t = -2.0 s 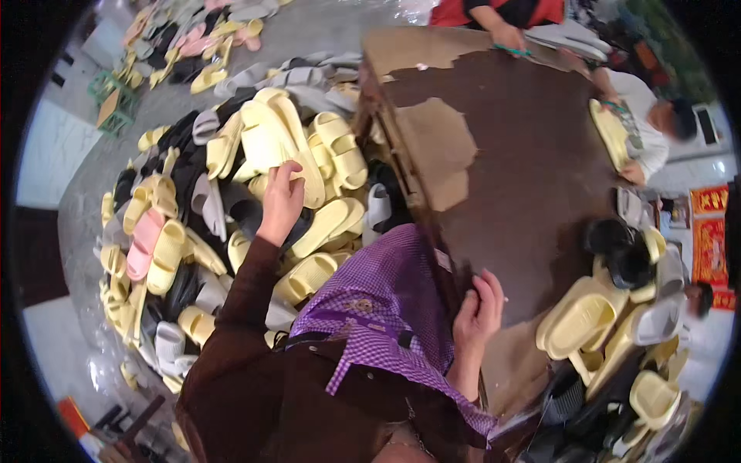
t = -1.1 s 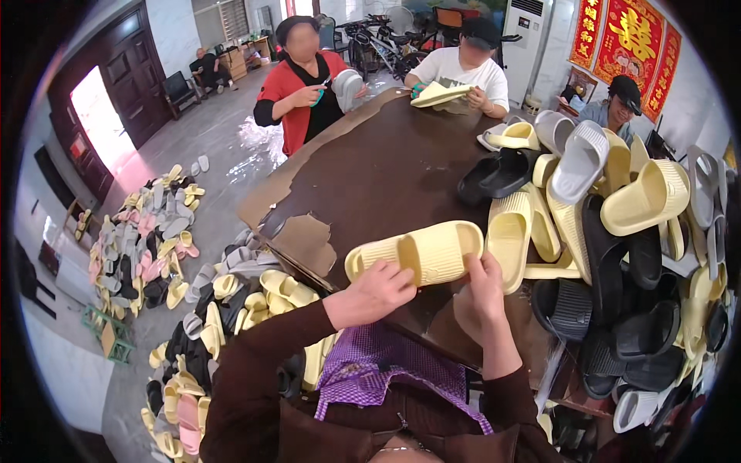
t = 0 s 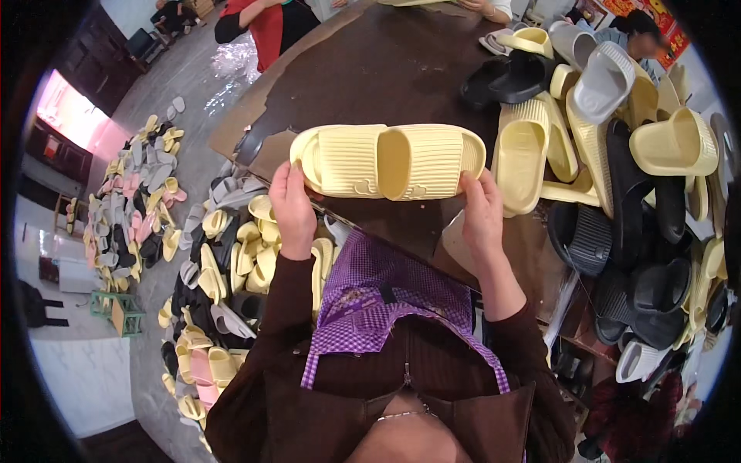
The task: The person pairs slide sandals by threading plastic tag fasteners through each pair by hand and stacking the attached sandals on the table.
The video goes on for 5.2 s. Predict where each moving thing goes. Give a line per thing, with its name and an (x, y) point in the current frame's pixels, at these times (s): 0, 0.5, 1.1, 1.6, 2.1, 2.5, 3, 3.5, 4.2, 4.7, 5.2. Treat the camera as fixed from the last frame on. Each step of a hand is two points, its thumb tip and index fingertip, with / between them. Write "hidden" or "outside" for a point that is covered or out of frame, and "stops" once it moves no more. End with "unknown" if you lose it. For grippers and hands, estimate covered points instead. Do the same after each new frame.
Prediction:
yellow slide sandal: (350, 162) (317, 179) (371, 175) stops
yellow slide sandal: (431, 161) (485, 196) (441, 179) stops
clear plastic tag fastener: hidden hidden hidden hidden hidden hidden hidden hidden hidden (547, 274) (438, 208)
left hand: (296, 166)/(307, 160) (263, 138)/(268, 130) (344, 151)/(345, 140) (394, 211)/(400, 201) (429, 240)/(435, 230) (491, 269)/(498, 259) (540, 284)/(548, 277) (539, 271)/(543, 265) (541, 268)/(540, 262) (534, 279)/(534, 276) (431, 208)/(431, 208)
right hand: (471, 173)/(459, 171) (523, 153)/(512, 153) (490, 227)/(494, 219) (554, 301)/(559, 297) (552, 296)/(554, 297) (553, 299)/(555, 295) (550, 303)/(553, 300) (555, 308)/(559, 304) (611, 353)/(620, 348) (546, 298)/(551, 286) (553, 289)/(558, 279)

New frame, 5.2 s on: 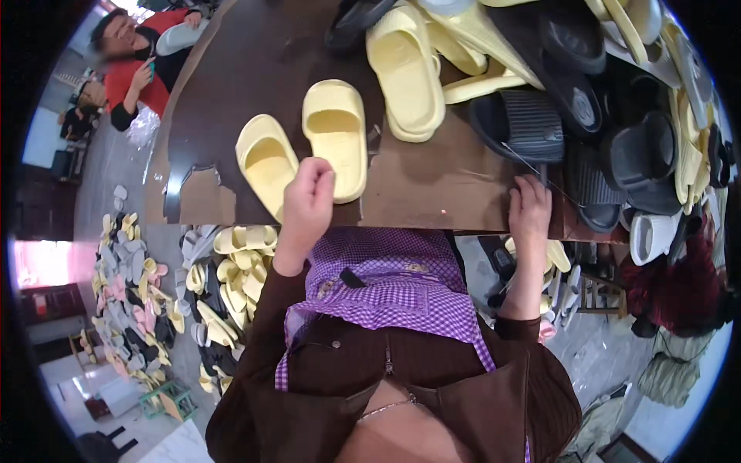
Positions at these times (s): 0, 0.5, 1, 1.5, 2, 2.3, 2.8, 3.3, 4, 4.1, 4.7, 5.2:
yellow slide sandal: (267, 162) (267, 162) (267, 162) (267, 162) (267, 162) (267, 162) (267, 162) (267, 162) (267, 162) (267, 162) (268, 158) (285, 187)
clear plastic tag fastener: (338, 171) (296, 204) (308, 219) (310, 227) (314, 223) (317, 169) (315, 139) (321, 136) (313, 127) (314, 128) (270, 106) (289, 92)
left hand: (331, 176)/(332, 175) (287, 211)/(286, 210) (291, 241)/(287, 239) (293, 241)/(289, 238) (297, 238)/(292, 236) (299, 198)/(295, 199) (303, 154)/(298, 159) (303, 148)/(299, 153) (295, 151)/(292, 147) (294, 152)/(292, 147) (293, 149)/(291, 145) (276, 117)/(271, 104)
right hand: (518, 192)/(520, 179) (481, 186)/(478, 172) (342, 197)/(335, 187) (337, 217)/(333, 210) (343, 217)/(342, 211) (348, 158)/(347, 157) (352, 134)/(339, 124) (350, 80)/(353, 74) (326, 76)/(326, 74) (325, 79)/(324, 75) (288, 98)/(284, 96) (303, 92)/(301, 95)

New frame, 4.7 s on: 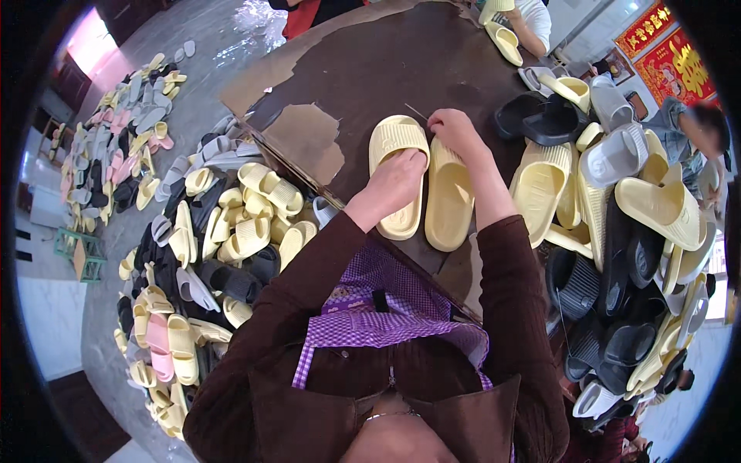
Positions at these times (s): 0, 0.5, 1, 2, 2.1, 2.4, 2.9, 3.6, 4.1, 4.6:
yellow slide sandal: (398, 160) (395, 195) stops
clear plastic tag fastener: (423, 119) (464, 134) (472, 160) (458, 155) (459, 155) (459, 155) (459, 155) (459, 153) (460, 162) (460, 160)
left hand: (420, 171)/(420, 166) (449, 146)/(454, 133) (458, 149)/(459, 147) (452, 147)/(455, 153) (455, 147)/(456, 153) (455, 147)/(457, 152) (454, 145)/(457, 151) (455, 144)/(458, 150) (453, 156)/(453, 158) (455, 154)/(458, 157)
right hand: (434, 124)/(431, 119) (465, 140)/(460, 140) (490, 158)/(485, 153) (464, 169)/(465, 165) stops

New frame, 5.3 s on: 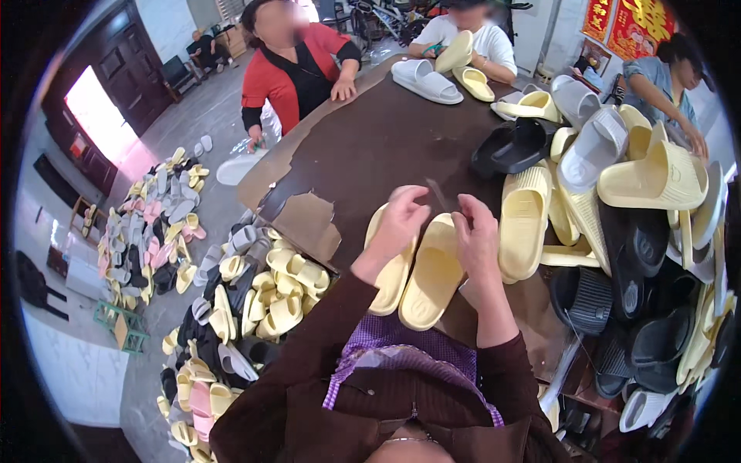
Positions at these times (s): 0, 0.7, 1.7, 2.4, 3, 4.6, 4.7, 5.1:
yellow slide sandal: (390, 262) (386, 254) (388, 207) hidden hidden hidden hidden hidden
yellow slide sandal: (432, 272) (433, 264) (426, 225) hidden hidden hidden hidden hidden
black slide sandal: hidden hidden hidden hidden hidden (257, 345) (265, 346) (256, 288)
black slide sandal: hidden hidden hidden hidden hidden (234, 347) (241, 340) (254, 212)
left hand: (424, 209)/(427, 200) (368, 306)/(372, 311) (400, 280)/(405, 276) (419, 283)/(426, 278) (373, 286)/(379, 279) (276, 352)/(274, 350) (275, 351)/(274, 348) (243, 322)/(242, 296)
right hand: (458, 213)/(461, 206) (428, 328)/(437, 297) (433, 272)/(433, 260) unknown

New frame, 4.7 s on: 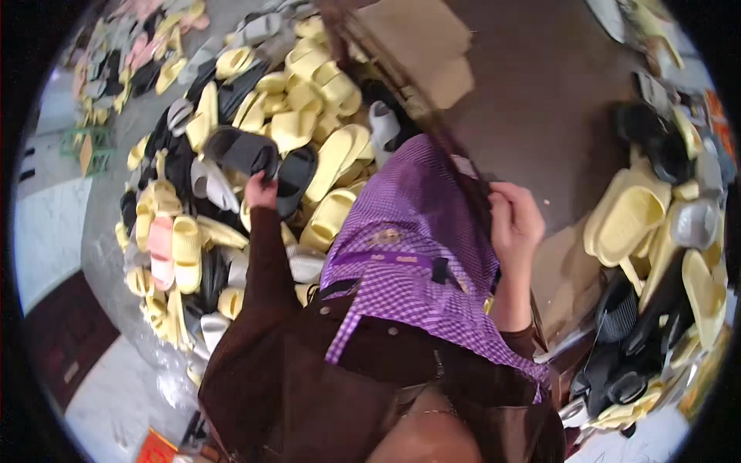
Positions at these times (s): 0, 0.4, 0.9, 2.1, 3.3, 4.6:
black slide sandal: (255, 156) (297, 91) (505, 198) (552, 132) stops
black slide sandal: (227, 146) outside (592, 223) (585, 190) stops
left hand: (266, 167)/(266, 163) (264, 150)/(273, 102) (468, 168)/(491, 138) (571, 44)/(562, 28) (557, 267)/(573, 264) (577, 305)/(577, 301)
right hand: (507, 194)/(505, 186) (548, 201)/(556, 173) (634, 251)/(632, 235) (655, 148)/(659, 136) (564, 319)/(561, 322) (559, 330)/(562, 328)

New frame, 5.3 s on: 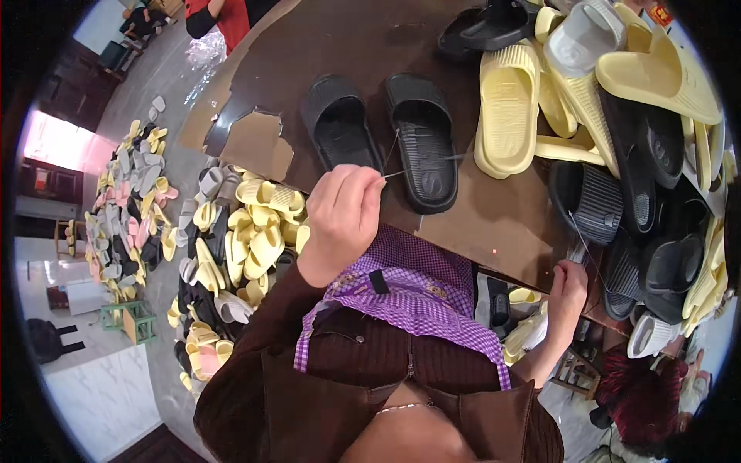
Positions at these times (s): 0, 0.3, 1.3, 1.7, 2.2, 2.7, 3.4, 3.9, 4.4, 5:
clear plastic tag fastener: (396, 174) (411, 203) (396, 216) (416, 178) (409, 136) (412, 128) (413, 123) (412, 110) (343, 62) (346, 72)
left hand: (377, 182)/(372, 178) (392, 206)/(388, 200) (384, 221)/(377, 212) (408, 188)/(406, 181) (401, 139)/(396, 138) (403, 136)/(398, 135) (394, 124)/(386, 123) (392, 126)/(385, 124) (390, 124)/(384, 123) (395, 132)/(390, 130)
right hand: (562, 268)/(564, 262) (464, 231)/(463, 214) (427, 214)/(416, 205) (439, 178)/(428, 171) (426, 140)/(426, 137) (426, 133)/(427, 131) (445, 72)/(449, 72) (428, 70)/(430, 65) (354, 66)/(351, 63) (359, 75)/(357, 75)

